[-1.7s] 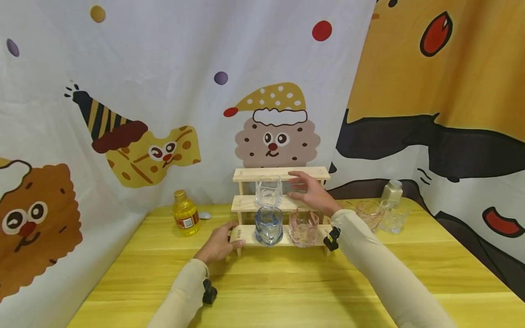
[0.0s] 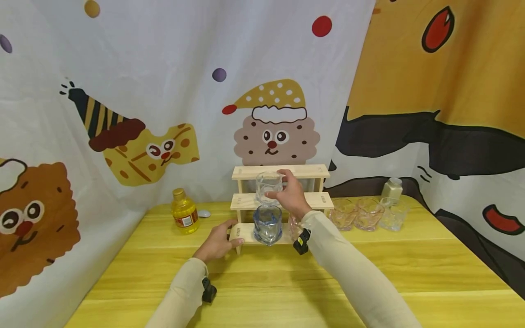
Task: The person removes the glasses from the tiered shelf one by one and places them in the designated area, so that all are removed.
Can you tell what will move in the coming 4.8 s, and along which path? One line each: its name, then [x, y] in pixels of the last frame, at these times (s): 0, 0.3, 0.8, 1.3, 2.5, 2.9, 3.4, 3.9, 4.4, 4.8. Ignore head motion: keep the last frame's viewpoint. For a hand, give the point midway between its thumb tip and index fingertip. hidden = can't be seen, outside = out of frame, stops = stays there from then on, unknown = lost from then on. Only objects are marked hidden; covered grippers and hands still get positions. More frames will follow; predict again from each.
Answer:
clear glass cup: [269, 188] [271, 184] [282, 185] [302, 186] [347, 198] [355, 209] [360, 225] [356, 235] stops
right hand: [272, 182] [276, 177] [286, 176] [307, 178] [353, 189] [361, 201] [368, 217] [363, 227] [358, 230] [357, 230]

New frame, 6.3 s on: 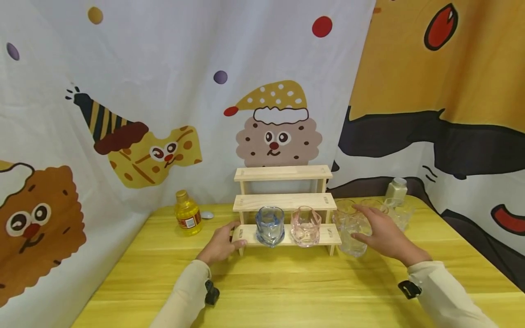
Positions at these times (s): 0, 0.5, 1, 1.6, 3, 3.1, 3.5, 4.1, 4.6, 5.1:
pink glass cup: [305, 227] [305, 227] [305, 228] [306, 227] [332, 223] [336, 223] [358, 223] [385, 225] [395, 226] [393, 231]
right hand: [354, 221] [324, 223] [307, 222] [305, 221] [329, 217] [334, 218] [354, 216] [382, 216] [394, 217] [392, 224]

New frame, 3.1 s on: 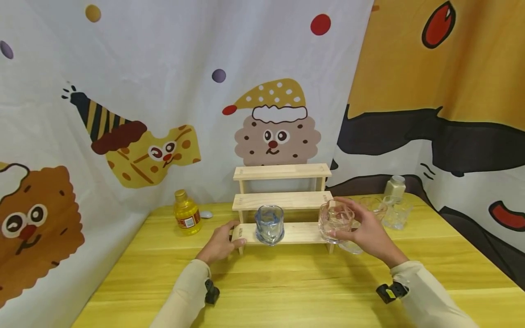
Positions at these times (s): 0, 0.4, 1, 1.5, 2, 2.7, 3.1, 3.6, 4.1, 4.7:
pink glass cup: [336, 221] [357, 221] [384, 222] [394, 223] [392, 229] [387, 235] stops
right hand: [333, 216] [354, 214] [381, 214] [393, 214] [391, 222] [385, 228] [384, 229] [384, 230] [387, 218] [349, 213]

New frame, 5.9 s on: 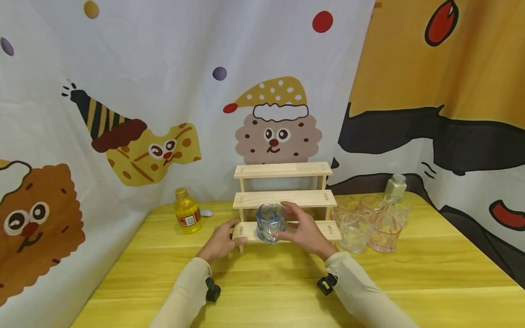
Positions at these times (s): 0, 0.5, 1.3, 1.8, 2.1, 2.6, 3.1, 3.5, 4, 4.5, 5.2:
blue glass cup: [270, 223] [271, 223] [272, 221] [290, 223] [299, 224] [316, 231] [333, 236] [348, 240] [365, 247] [389, 250] [415, 248]
right hand: [278, 218] [270, 218] [272, 215] [287, 216] [298, 218] [316, 224] [333, 229] [349, 234] [366, 239] [393, 241] [417, 241]

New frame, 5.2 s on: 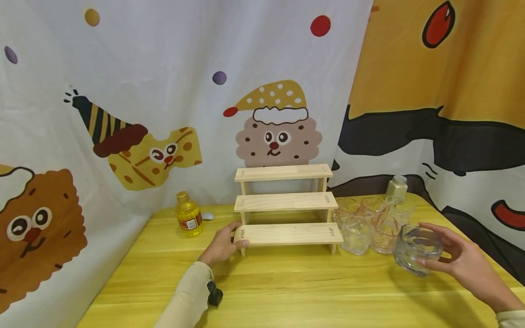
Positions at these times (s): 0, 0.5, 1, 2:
blue glass cup: [418, 250] [427, 244] [421, 237] [416, 234]
right hand: [420, 242] [431, 235] [427, 229] [422, 232]

